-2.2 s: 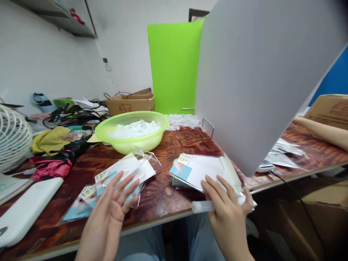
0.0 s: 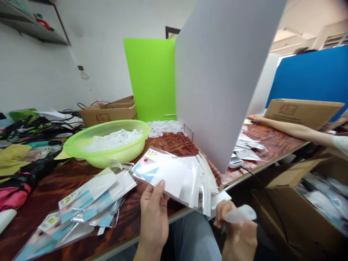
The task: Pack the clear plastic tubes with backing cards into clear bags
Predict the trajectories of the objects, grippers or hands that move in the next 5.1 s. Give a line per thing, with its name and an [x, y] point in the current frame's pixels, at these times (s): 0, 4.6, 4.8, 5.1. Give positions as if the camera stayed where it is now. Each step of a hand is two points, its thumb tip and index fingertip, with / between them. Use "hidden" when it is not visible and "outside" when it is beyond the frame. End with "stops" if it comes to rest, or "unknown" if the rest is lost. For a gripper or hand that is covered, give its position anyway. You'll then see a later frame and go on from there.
clear plastic tube: hidden hidden [171, 135] [172, 188]
clear plastic tube: hidden hidden [174, 123] [191, 190]
right hand: [241, 213]/[222, 224] [155, 126]/[157, 126] [168, 127]/[165, 119] [185, 183]/[187, 175]

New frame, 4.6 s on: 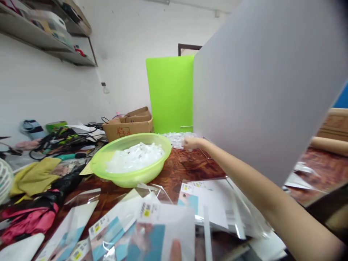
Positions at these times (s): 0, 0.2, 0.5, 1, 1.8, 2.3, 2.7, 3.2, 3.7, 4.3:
clear bag with blue and white card: hidden hidden [166, 246] outside outside outside outside stops
clear bag with blue and white card: [207, 204] [207, 204] [207, 204] [207, 204] [207, 204] [207, 204] [192, 239] outside outside outside
clear plastic tube: hidden [205, 159] [223, 240] outside outside hidden hidden hidden hidden hidden
clear plastic tube: hidden [207, 145] [255, 249] outside outside [230, 244] outside outside outside outside
right hand: [178, 143]/[178, 142] [201, 150]/[195, 139] [243, 237]/[240, 222] outside outside [232, 239]/[222, 218] outside outside outside outside

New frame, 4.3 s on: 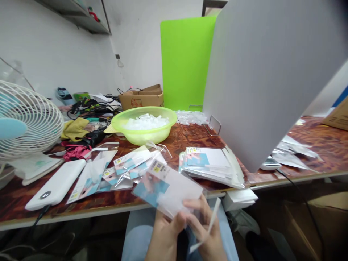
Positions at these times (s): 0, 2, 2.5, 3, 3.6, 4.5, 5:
clear bag with blue and white card: [207, 159] hidden hidden [162, 183] [166, 164] [181, 170] [182, 180]
bunch of clear plastic tubes: hidden hidden [192, 133] [189, 132] [222, 160] [214, 213] [212, 206]
clear plastic tube: hidden hidden hidden hidden [211, 159] [197, 194] [176, 187]

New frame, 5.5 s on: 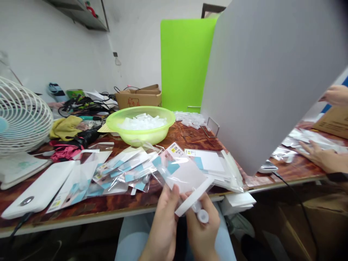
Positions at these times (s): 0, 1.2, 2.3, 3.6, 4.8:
clear bag with blue and white card: [207, 162] [183, 180] [184, 182] [82, 168] [82, 168]
clear bag with blue and white card: hidden hidden [203, 164] [197, 173] [194, 177]
bunch of clear plastic tubes: [201, 212] [252, 226] [228, 232] [217, 202] [217, 222]
left hand: [178, 184]/[179, 179] [186, 183]/[184, 179] [186, 188]/[186, 187] [97, 169]/[107, 159] [111, 186]/[107, 178]
right hand: [186, 200]/[183, 200] [240, 214]/[239, 213] [206, 218]/[204, 201] [209, 188]/[207, 181] [205, 198]/[208, 192]

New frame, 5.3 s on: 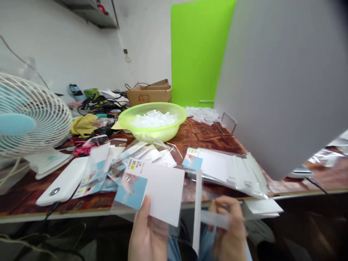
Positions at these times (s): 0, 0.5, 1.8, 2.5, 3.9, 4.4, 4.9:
clear bag with blue and white card: [155, 192] [158, 188] [169, 190] [103, 143] hidden hidden hidden
clear bag with blue and white card: [211, 165] [211, 165] [211, 165] [211, 165] hidden hidden [151, 183]
bunch of clear plastic tubes: [215, 219] [192, 200] [164, 203] hidden hidden hidden hidden
left hand: [146, 192]/[147, 181] [171, 193]/[160, 182] [174, 203]/[180, 201] [102, 152]/[114, 157] unknown
right hand: [222, 208]/[211, 205] [197, 212]/[196, 202] [187, 205]/[178, 198] [216, 182]/[211, 173] [202, 121]/[204, 119] [205, 125]/[207, 123] [195, 126]/[195, 127]

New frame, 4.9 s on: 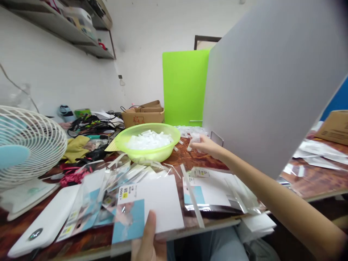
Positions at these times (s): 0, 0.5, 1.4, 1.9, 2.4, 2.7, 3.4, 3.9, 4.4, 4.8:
clear bag with blue and white card: [150, 210] [159, 213] [175, 211] [182, 215] [173, 214] [172, 213] hidden hidden hidden hidden
clear bag with blue and white card: [209, 193] [209, 193] [209, 193] [209, 193] [209, 193] [209, 193] [199, 199] [237, 212] [195, 200] [198, 196]
bunch of clear plastic tubes: [194, 141] [250, 233] [258, 252] [250, 245] [227, 230] [226, 232] [226, 219] [267, 259] outside [258, 250]
clear plastic tube: hidden [227, 215] [214, 223] [205, 234] [181, 234] [172, 227] hidden hidden hidden hidden
left hand: [150, 207]/[131, 201] [175, 212]/[160, 201] [196, 217]/[180, 199] [205, 225]/[187, 198] [198, 226]/[191, 218] [192, 222]/[173, 203] unknown
right hand: [189, 148]/[190, 148] [235, 218]/[227, 208] [222, 234]/[222, 223] [218, 237]/[215, 225] [203, 230]/[194, 231] [198, 227]/[201, 230] [225, 217]/[223, 195] [252, 225]/[256, 218] [230, 242]/[231, 233] [233, 229]/[232, 231]

